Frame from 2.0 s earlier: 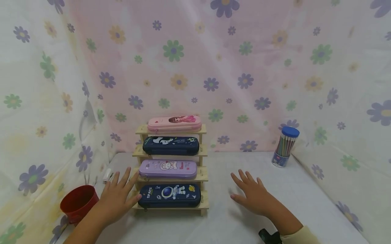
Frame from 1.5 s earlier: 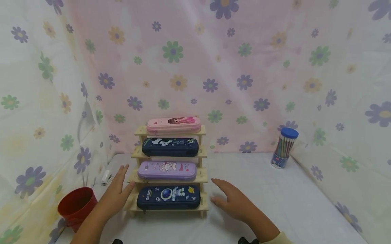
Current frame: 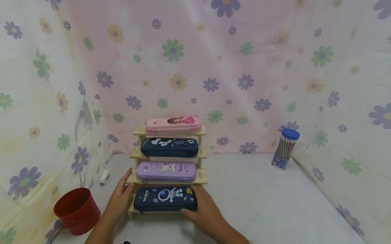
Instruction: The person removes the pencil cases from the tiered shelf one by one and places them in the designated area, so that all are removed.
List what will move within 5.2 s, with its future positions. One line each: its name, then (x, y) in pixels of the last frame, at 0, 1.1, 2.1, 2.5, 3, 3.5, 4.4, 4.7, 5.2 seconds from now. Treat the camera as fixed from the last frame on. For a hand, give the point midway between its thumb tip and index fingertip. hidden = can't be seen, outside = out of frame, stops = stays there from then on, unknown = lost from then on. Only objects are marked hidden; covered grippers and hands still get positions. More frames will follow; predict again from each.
navy astronaut pencil case: (166, 198) (168, 200) (176, 204) (187, 202) (208, 201) (232, 197) (239, 184) (239, 177) (238, 173)
right hand: (187, 198) (190, 199) (200, 199) (211, 195) (232, 192) (253, 193) (260, 182) (260, 175) (258, 172)

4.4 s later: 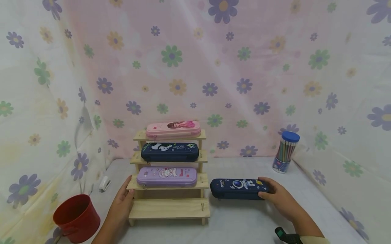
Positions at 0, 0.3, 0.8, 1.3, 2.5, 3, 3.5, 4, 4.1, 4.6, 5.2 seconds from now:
navy astronaut pencil case: (240, 188) (240, 181) (239, 176) (239, 172) stops
right hand: (261, 185) (261, 179) (259, 175) (260, 170) (268, 170) (252, 166) (226, 169) (205, 171) (202, 172) (191, 175) (190, 175)

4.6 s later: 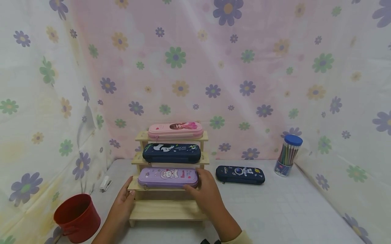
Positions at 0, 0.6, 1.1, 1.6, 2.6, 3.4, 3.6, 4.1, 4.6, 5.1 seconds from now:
purple cartoon pencil case: (168, 177) (168, 177) (169, 177) (172, 178) (186, 183) (212, 182) (218, 182) (231, 182) (242, 184) (242, 188)
right hand: (193, 177) (192, 177) (191, 178) (195, 179) (208, 181) (235, 181) (240, 182) (252, 184) (263, 188) (263, 191)

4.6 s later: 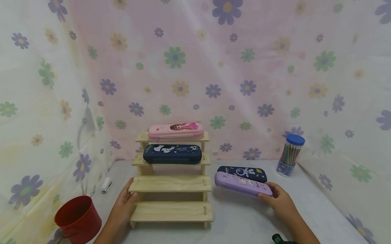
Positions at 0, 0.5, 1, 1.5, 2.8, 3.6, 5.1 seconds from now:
right hand: (265, 188) (264, 191) (267, 190) (267, 190) (249, 187) (213, 171) (194, 151)

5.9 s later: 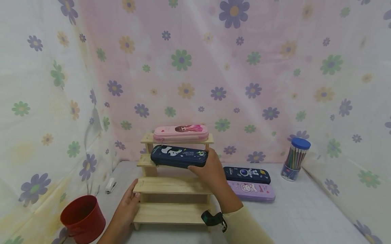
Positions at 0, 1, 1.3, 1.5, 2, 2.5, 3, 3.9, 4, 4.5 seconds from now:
navy panda pencil case: (180, 157) (191, 165) (193, 168) (197, 172) (205, 178) (224, 182) (246, 189) (254, 201) (254, 203) (255, 204)
right hand: (201, 157) (215, 166) (217, 169) (220, 172) (228, 177) (246, 184) (268, 193) (276, 203) stops

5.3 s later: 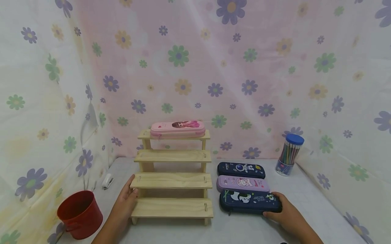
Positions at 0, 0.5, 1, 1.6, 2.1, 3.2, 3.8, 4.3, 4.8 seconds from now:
navy panda pencil case: (250, 201) (251, 202) (250, 202) (251, 202) (251, 201) (235, 196) stops
right hand: (271, 204) (272, 205) (272, 208) (271, 205) (271, 203) (230, 166) (206, 131) (193, 124) (193, 127)

